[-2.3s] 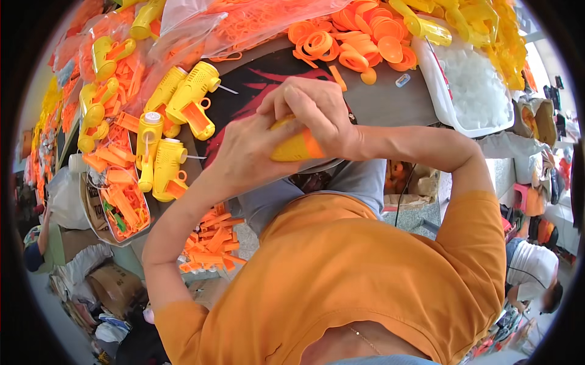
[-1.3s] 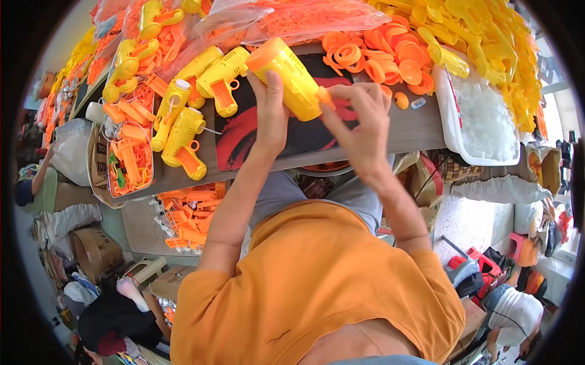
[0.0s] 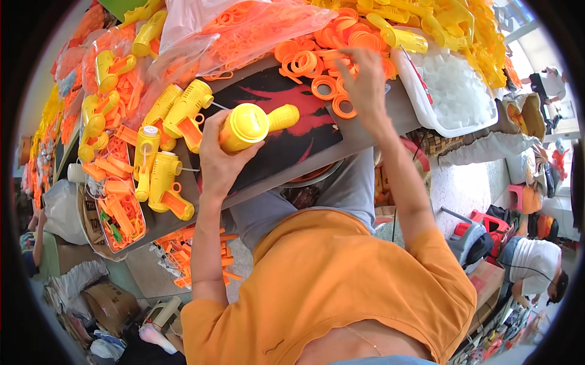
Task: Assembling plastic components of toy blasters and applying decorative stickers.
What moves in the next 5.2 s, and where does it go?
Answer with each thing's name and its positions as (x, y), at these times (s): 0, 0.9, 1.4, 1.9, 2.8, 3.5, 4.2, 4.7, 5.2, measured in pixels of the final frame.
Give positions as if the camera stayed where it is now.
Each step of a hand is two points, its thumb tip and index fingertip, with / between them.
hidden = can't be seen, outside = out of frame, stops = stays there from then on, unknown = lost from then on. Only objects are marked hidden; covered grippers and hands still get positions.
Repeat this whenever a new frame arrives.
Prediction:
yellow toy blaster: (250, 126) (277, 122) (305, 150) (256, 144) (226, 159) (222, 159) (220, 160) (226, 157) (251, 148)
round orange end cap: hidden (288, 110) (272, 123) (255, 136) (224, 151) (219, 151) (215, 154) (220, 149) (249, 140)
left hand: (259, 142)/(238, 109) (299, 135)/(275, 96) (313, 161)/(312, 129) (274, 156)/(240, 122) (246, 170)/(207, 141) (241, 170)/(201, 140) (240, 170)/(198, 143) (244, 167)/(205, 139) (265, 159)/(230, 126)
right hand: (328, 65)/(333, 53) (287, 89)/(284, 87) (287, 120)/(285, 123) (214, 80)/(218, 79) (184, 70)/(179, 60) (188, 78)/(174, 68) (194, 88)/(184, 64) (343, 36)/(345, 12) (301, 46)/(303, 41)

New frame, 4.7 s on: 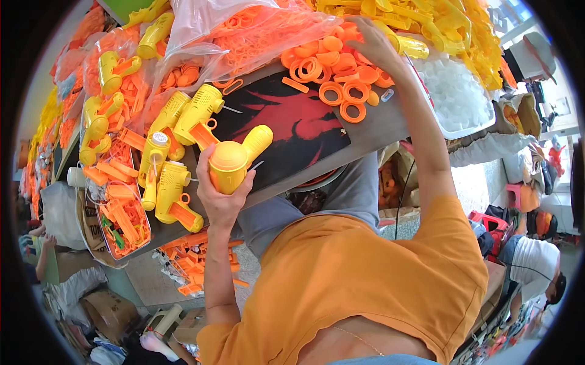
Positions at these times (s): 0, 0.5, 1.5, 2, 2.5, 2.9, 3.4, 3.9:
yellow toy blaster: (234, 164) (259, 155) (252, 133) (261, 141) (266, 150) (261, 131) (213, 171) (205, 180)
orange nozzle ring: hidden hidden (264, 183) (264, 195) (266, 205) (222, 174) (178, 139) (174, 151)
round orange end cap: (228, 156) (257, 146) (236, 114) (247, 122) (255, 134) (255, 123) (231, 200) (226, 210)
left hand: (252, 174)/(213, 147) (273, 165)/(238, 133) (263, 134)/(228, 107) (277, 147)/(242, 110) (285, 160)/(246, 119) (278, 151)/(233, 102) (197, 166)/(198, 149) (199, 174)/(183, 156)
right hand: (343, 42)/(345, 19) (303, 53)/(304, 47) (297, 78)/(288, 88) (291, 77)/(253, 88) (279, 95)/(259, 113) (293, 78)/(285, 110) (252, 27)/(254, 25) (257, 46)/(259, 42)

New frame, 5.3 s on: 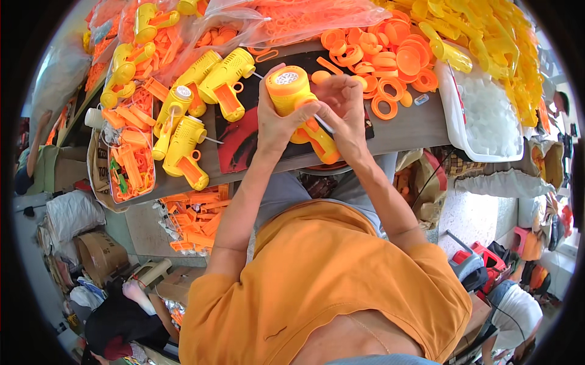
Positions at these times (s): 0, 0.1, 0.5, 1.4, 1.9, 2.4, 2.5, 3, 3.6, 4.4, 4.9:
yellow toy blaster: (296, 102) (297, 101) (295, 95) (268, 130) (301, 115) (302, 117) (307, 112) (316, 109) stops
orange nozzle ring: (287, 80) (290, 79) (292, 72) (293, 109) hidden hidden hidden (347, 102) (343, 102) stops
blue oval sticker: (420, 99) (420, 99) (420, 99) (420, 99) (420, 99) (420, 99) (420, 99) (420, 99) (420, 99) (420, 99) (422, 119)
left hand: (319, 107)/(285, 67) (320, 107)/(284, 67) (316, 88)/(289, 67) (265, 151)/(249, 118) (305, 121)/(296, 93) (294, 110)/(293, 98) (295, 109)/(294, 97) (294, 109)/(295, 96) (287, 107)/(289, 96) stops
right hand: (315, 100)/(324, 85) (318, 98)/(320, 80) (316, 90)/(307, 82) (277, 54)/(273, 49) (305, 100)/(309, 96) (304, 96)/(308, 91) (314, 75)/(316, 71) (347, 25)/(339, 16) (426, 105)/(428, 98) (426, 127)/(434, 127) (421, 125)/(425, 135)

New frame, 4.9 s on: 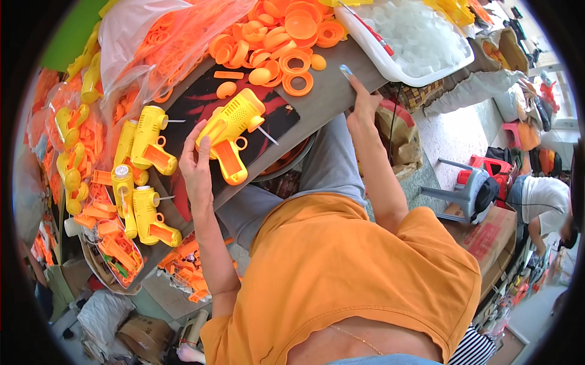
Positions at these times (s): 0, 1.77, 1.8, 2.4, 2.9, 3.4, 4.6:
yellow toy blaster: (230, 125) (225, 129) (224, 130) (225, 131) (226, 128) (230, 125) (212, 139)
blue oval sticker: (346, 71) (217, 125) (216, 124) (215, 126) (214, 128) (216, 127) hidden
left hand: (204, 137)/(203, 125) (224, 134)/(216, 118) (224, 134)/(216, 118) (223, 134)/(215, 121) (220, 140)/(220, 123) (219, 141)/(221, 125) (225, 153)/(198, 124)
right hand: (351, 77)/(362, 84) (241, 128)/(220, 125) (239, 131)/(217, 128) (246, 116)/(227, 111) (236, 114)/(230, 109) (235, 126)/(221, 103) (195, 63)/(192, 57)

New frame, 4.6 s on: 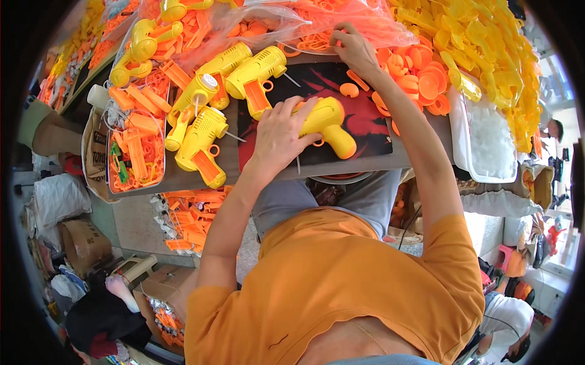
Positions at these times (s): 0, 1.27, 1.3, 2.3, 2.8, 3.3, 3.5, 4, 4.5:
yellow toy blaster: (318, 119) (333, 125) (335, 120) (325, 120) (359, 134) stops
left hand: (320, 137)/(317, 98) (335, 114)/(330, 100) (333, 113)/(329, 100) (324, 111)/(318, 99) (381, 103)/(386, 85) (425, 102)/(437, 99) (421, 100)/(432, 97) (429, 132)/(438, 129) (427, 132)/(428, 125)
right hand: (331, 48)/(333, 41) (352, 109)/(357, 103) (359, 107)/(364, 101) (435, 121)/(436, 120) (434, 117)/(440, 103) (436, 118)/(441, 111) (431, 129)/(434, 119) (433, 167)/(436, 163) (429, 149)/(428, 147)

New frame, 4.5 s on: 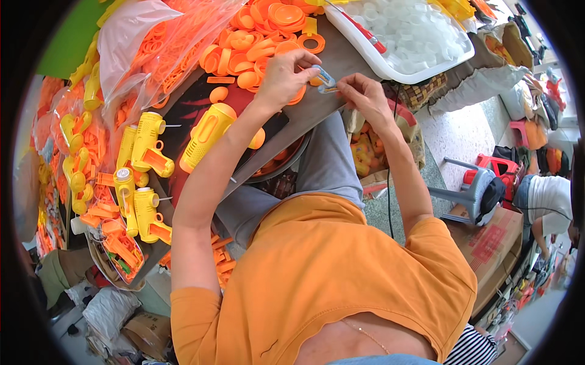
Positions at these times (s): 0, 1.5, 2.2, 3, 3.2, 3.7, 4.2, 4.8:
yellow toy blaster: (209, 135) (218, 128) (221, 129) (220, 129) (221, 129) (222, 130) (308, 155) (398, 157)
blue oval sticker: (323, 75) (234, 101) (219, 119) (215, 124) (214, 126) (207, 126) (308, 173) hidden
left hand: (319, 72)/(318, 63) (216, 133)/(204, 128) (217, 133)/(208, 127) (217, 134)/(206, 127) (217, 135)/(206, 128) (210, 138)/(202, 129) (314, 180)/(304, 135) (219, 176)/(217, 152)
right hand: (340, 84)/(340, 82) (235, 90)/(244, 90) (224, 106)/(229, 97) (228, 102)/(212, 97) (216, 118)/(215, 107) (214, 126)/(215, 111) (321, 165)/(305, 132) (404, 151)/(411, 143)

